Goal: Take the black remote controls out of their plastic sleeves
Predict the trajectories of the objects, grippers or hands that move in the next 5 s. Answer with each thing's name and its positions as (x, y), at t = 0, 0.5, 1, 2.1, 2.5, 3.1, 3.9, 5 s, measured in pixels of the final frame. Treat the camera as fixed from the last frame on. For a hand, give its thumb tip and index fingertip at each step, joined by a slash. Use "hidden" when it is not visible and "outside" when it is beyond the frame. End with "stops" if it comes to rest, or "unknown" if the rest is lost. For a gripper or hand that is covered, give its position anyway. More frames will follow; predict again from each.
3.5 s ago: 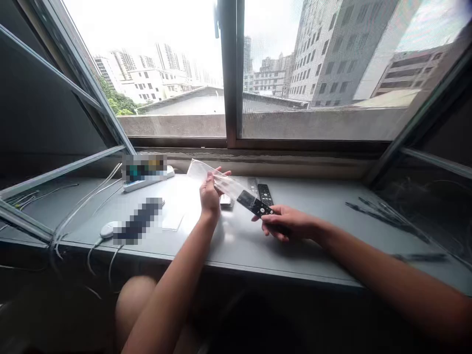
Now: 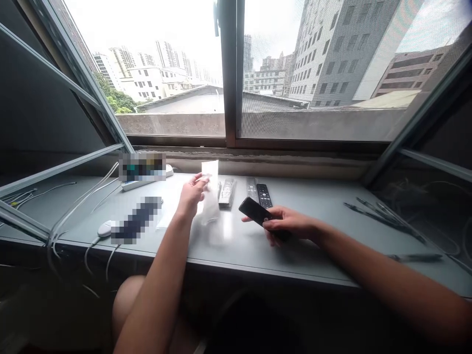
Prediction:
black remote control: (263, 217) (263, 219) (262, 220) (279, 190) (278, 193) (279, 191) (280, 191) (278, 196)
clear plastic sleeve: (210, 192) (180, 213) (175, 212) stops
left hand: (210, 179)/(207, 175) (192, 192)/(181, 185) (194, 201)/(185, 189) (227, 174)/(231, 173) stops
right hand: (264, 226)/(249, 223) (264, 227)/(249, 226) (263, 228)/(250, 228) (279, 184)/(267, 183) (278, 187)/(267, 184) (279, 185)/(270, 184) (281, 183)/(270, 180) (278, 188)/(267, 185)

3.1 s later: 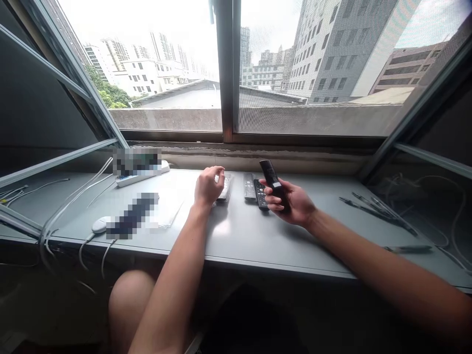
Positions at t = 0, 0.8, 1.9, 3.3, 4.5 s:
black remote control: (275, 186) (276, 186) (274, 192) (269, 195) (266, 197)
right hand: (276, 180)/(266, 179) (278, 178)/(266, 176) (274, 183)/(263, 180) (270, 185)/(259, 189) (271, 183)/(259, 189)

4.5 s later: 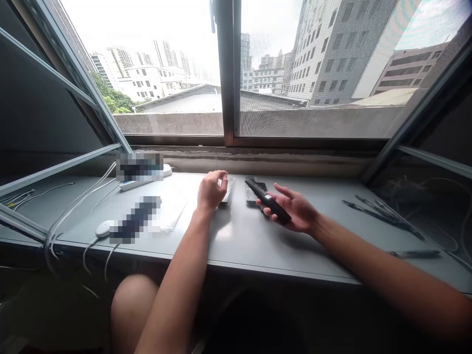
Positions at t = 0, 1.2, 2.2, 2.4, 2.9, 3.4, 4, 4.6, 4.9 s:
right hand: (272, 187)/(260, 192) (269, 191)/(259, 197) (271, 189)/(257, 195) (271, 191)/(256, 194) (273, 187)/(262, 193) (269, 197)/(259, 195) (263, 211)/(261, 201) (262, 210)/(259, 198) (263, 206)/(258, 196)

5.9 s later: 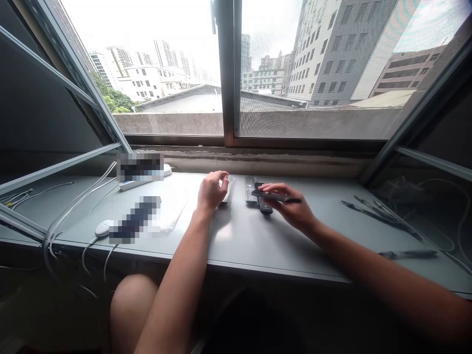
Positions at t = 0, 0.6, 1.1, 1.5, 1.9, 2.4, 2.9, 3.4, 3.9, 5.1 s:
black remote control: (277, 198) (270, 189) (279, 191) (275, 195) (274, 198) stops
black remote control: (251, 192) (251, 192) (251, 192) (251, 192) (251, 192) (251, 192) (249, 191) (247, 191) (246, 172) (241, 184)
clear plastic sleeve: (251, 192) (251, 192) (251, 192) (251, 192) (251, 192) (251, 192) (249, 191) (247, 191) (246, 171) (241, 181)
left hand: (225, 178)/(229, 176) (225, 178)/(230, 177) (227, 182)/(232, 180) (230, 188)/(235, 189) (233, 188)/(238, 189) (246, 192)/(250, 190) (259, 198)/(260, 195) (248, 196)/(250, 189) (247, 186)/(241, 165) (246, 172)/(249, 173)
right hand: (265, 202)/(265, 194) (268, 193)/(264, 191) (274, 187)/(277, 180) (274, 191)/(280, 180) (272, 194)/(272, 188) (264, 201)/(261, 190) (262, 213)/(258, 195) (262, 213)/(258, 196) (266, 194)/(264, 179) (250, 187)/(243, 189)

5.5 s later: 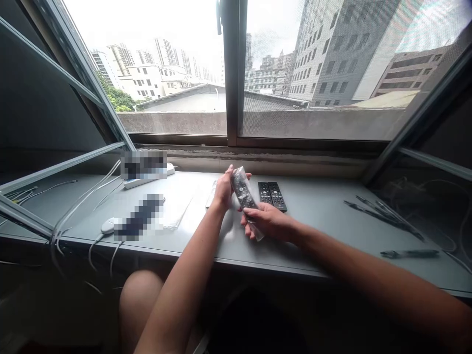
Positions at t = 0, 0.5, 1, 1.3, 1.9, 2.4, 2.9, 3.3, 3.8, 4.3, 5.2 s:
black remote control: (246, 201) (247, 201) (247, 200) (248, 201) (253, 205) (256, 207) (258, 209) (259, 211) (261, 211) (268, 205) (268, 215)
clear plastic sleeve: (246, 201) (247, 201) (247, 200) (247, 200) (250, 198) (250, 196) (248, 189) (245, 185) (239, 181) (228, 176) (237, 203)
left hand: (236, 166)/(245, 172) (236, 169)/(243, 174) (235, 169)/(244, 173) (235, 169)/(245, 172) (242, 173)/(254, 178) (246, 177)/(255, 181) (247, 176)/(256, 179) (247, 176)/(257, 183) (246, 177)/(255, 180) (218, 166)/(224, 159) (248, 186)/(257, 188)
right hand: (244, 209)/(243, 213) (243, 211)/(243, 214) (245, 211)/(243, 210) (246, 210)/(243, 209) (246, 207)/(246, 211) (246, 205)/(245, 214) (246, 204)/(246, 213) (246, 205)/(246, 213) (247, 204)/(246, 209) (257, 191)/(250, 192) (254, 198)/(240, 198)

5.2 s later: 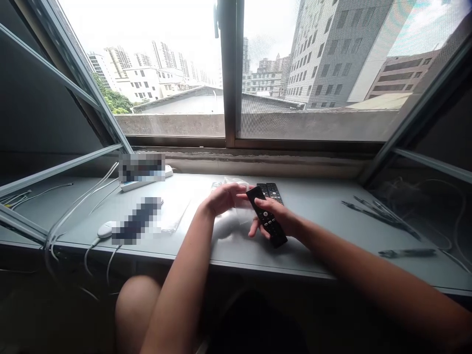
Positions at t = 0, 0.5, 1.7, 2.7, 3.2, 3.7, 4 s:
black remote control: (266, 216) (265, 222) (268, 242) (267, 237) (265, 225) stops
clear plastic sleeve: (236, 205) (235, 195) (235, 212) (236, 205) (226, 198) (174, 208) (175, 208)
left hand: (246, 187)/(256, 189) (232, 174)/(243, 173) (236, 178)/(243, 176) (231, 171)/(243, 174) (230, 182)/(230, 176) (181, 194)/(177, 185) (188, 190)/(182, 189)
right hand: (253, 199)/(238, 200) (249, 211)/(235, 214) (254, 254)/(235, 249) (252, 247)/(234, 242) (247, 224)/(234, 222) stops

